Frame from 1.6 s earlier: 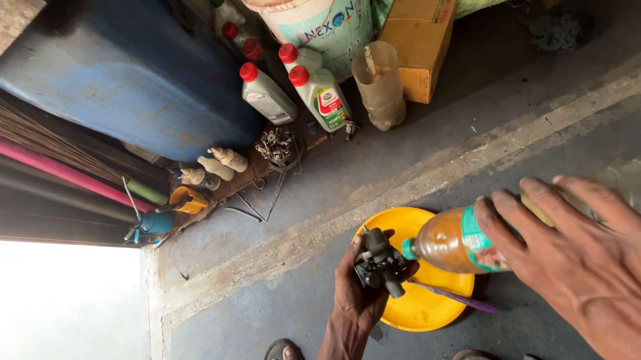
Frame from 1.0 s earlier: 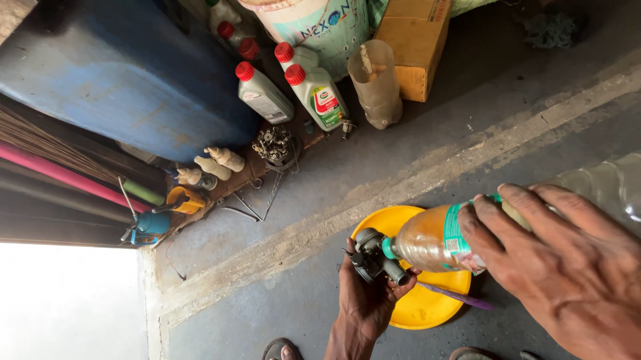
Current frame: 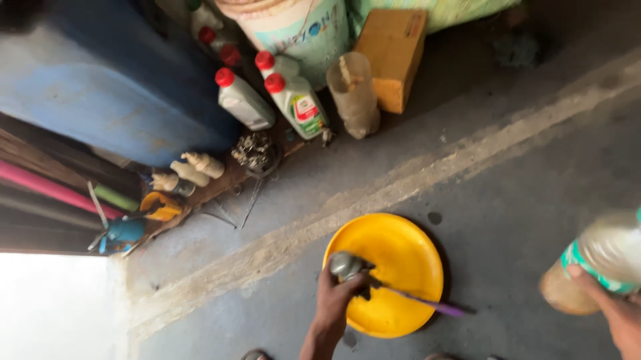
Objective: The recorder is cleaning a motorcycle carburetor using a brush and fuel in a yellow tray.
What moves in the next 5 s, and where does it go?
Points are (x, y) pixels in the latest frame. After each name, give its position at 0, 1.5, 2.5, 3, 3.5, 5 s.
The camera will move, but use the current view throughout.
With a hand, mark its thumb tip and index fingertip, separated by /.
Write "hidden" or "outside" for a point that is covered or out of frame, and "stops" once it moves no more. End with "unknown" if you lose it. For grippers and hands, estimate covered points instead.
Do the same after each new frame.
metal carburetor: (351, 272) (282, 289) (285, 303) (267, 310) outside outside
plastic fuel bottle with teal label: (596, 262) (567, 247) stops
left hand: (372, 280)/(359, 257) (298, 303)/(282, 273) (284, 305)/(274, 307) (243, 295)/(252, 288) outside outside/(288, 347)
right hand: (601, 292)/(611, 283) outside unknown

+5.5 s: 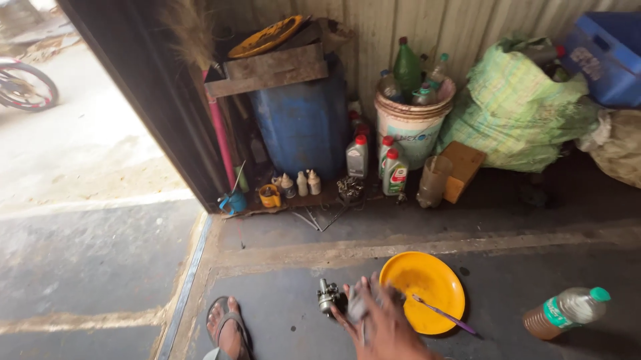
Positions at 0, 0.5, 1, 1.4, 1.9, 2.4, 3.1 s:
grey cloth rag: (371, 305) (383, 304) (376, 331) (387, 314) (357, 315) (357, 304) (415, 283)
left hand: (400, 311)/(385, 282) (399, 318)/(393, 291) (408, 327)/(399, 294) (412, 328)/(412, 300) (419, 337)/(404, 300) (350, 288)/(355, 280) (377, 279)/(407, 281)
right hand: (364, 315)/(363, 283) (359, 322)/(369, 310) (387, 331)/(392, 304) (373, 334)/(384, 308) (360, 313)/(357, 302) (377, 294)/(358, 292) (413, 248)/(396, 260)

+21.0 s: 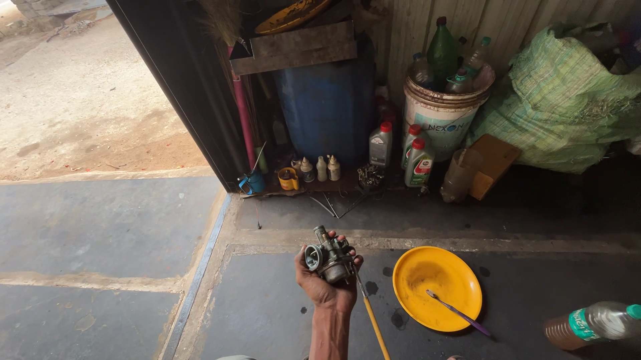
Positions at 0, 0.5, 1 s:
metal carburetor: (330, 258) (325, 257) (308, 236)
left hand: (301, 249)/(330, 234) (297, 249)/(326, 233) (275, 234)/(299, 213)

